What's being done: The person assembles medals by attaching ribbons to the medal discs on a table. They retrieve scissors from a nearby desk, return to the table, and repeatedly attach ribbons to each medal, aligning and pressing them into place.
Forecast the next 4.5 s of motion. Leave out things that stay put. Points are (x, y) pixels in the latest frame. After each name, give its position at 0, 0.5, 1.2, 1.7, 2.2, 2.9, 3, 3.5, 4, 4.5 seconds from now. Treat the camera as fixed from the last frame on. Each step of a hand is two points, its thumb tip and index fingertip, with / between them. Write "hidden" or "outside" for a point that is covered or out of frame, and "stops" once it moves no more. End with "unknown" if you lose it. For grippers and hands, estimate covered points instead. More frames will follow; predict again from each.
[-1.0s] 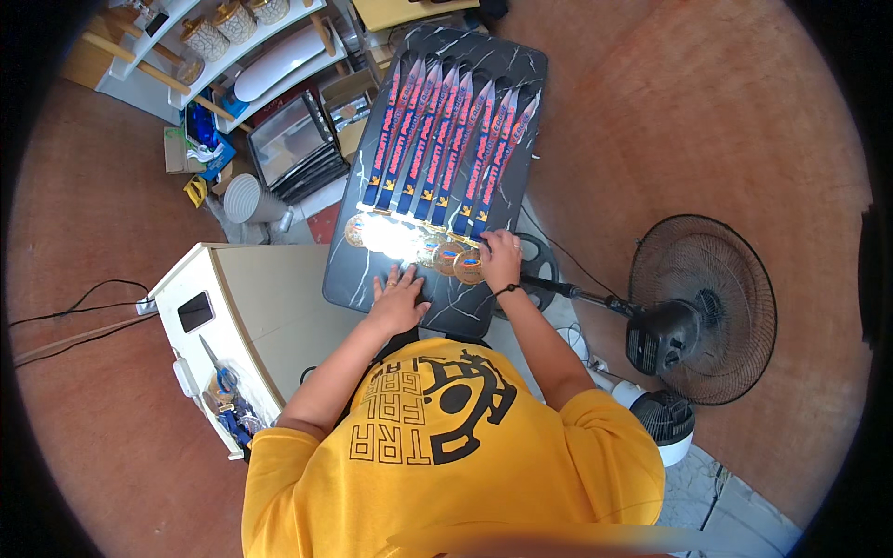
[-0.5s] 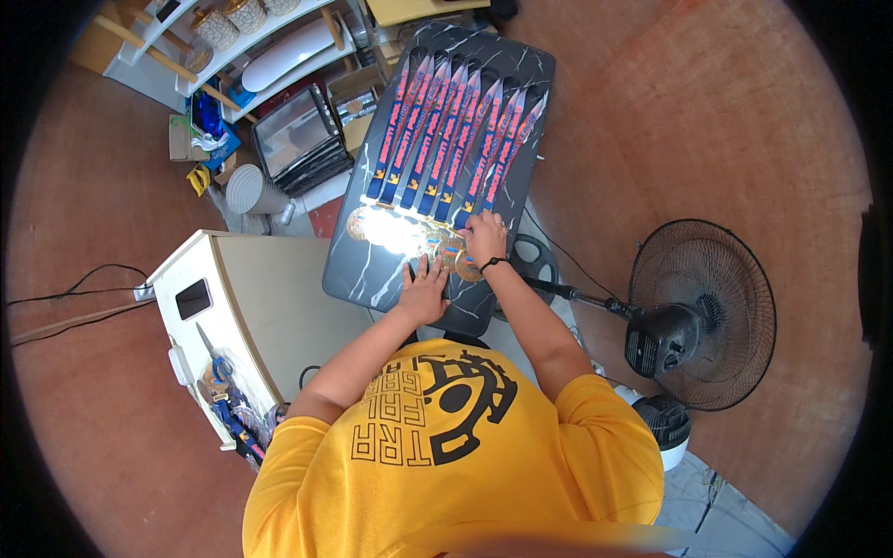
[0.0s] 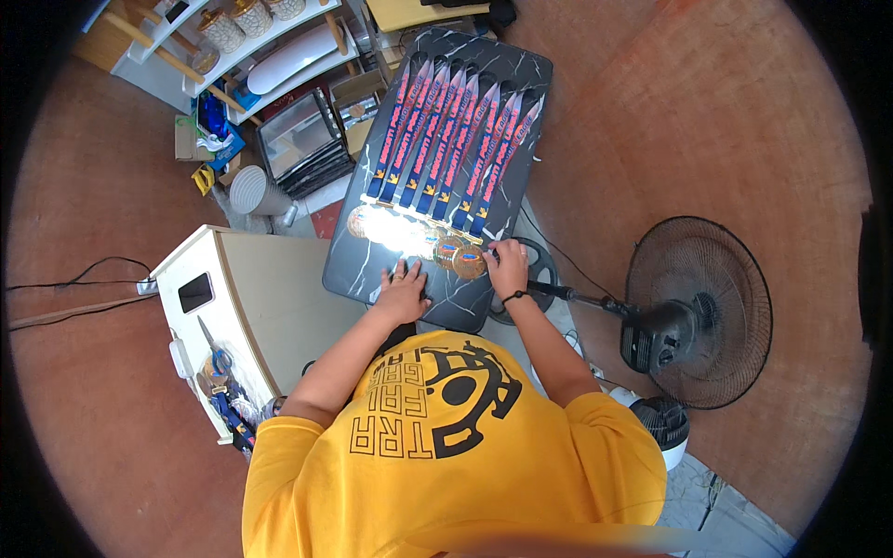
left hand: (428, 305)/(424, 274) (375, 299)/(365, 272) unknown
right hand: (486, 257)/(492, 248) (445, 296)/(447, 268) (427, 283)/(444, 256) (430, 280)/(447, 253) (433, 271)/(459, 246) unknown

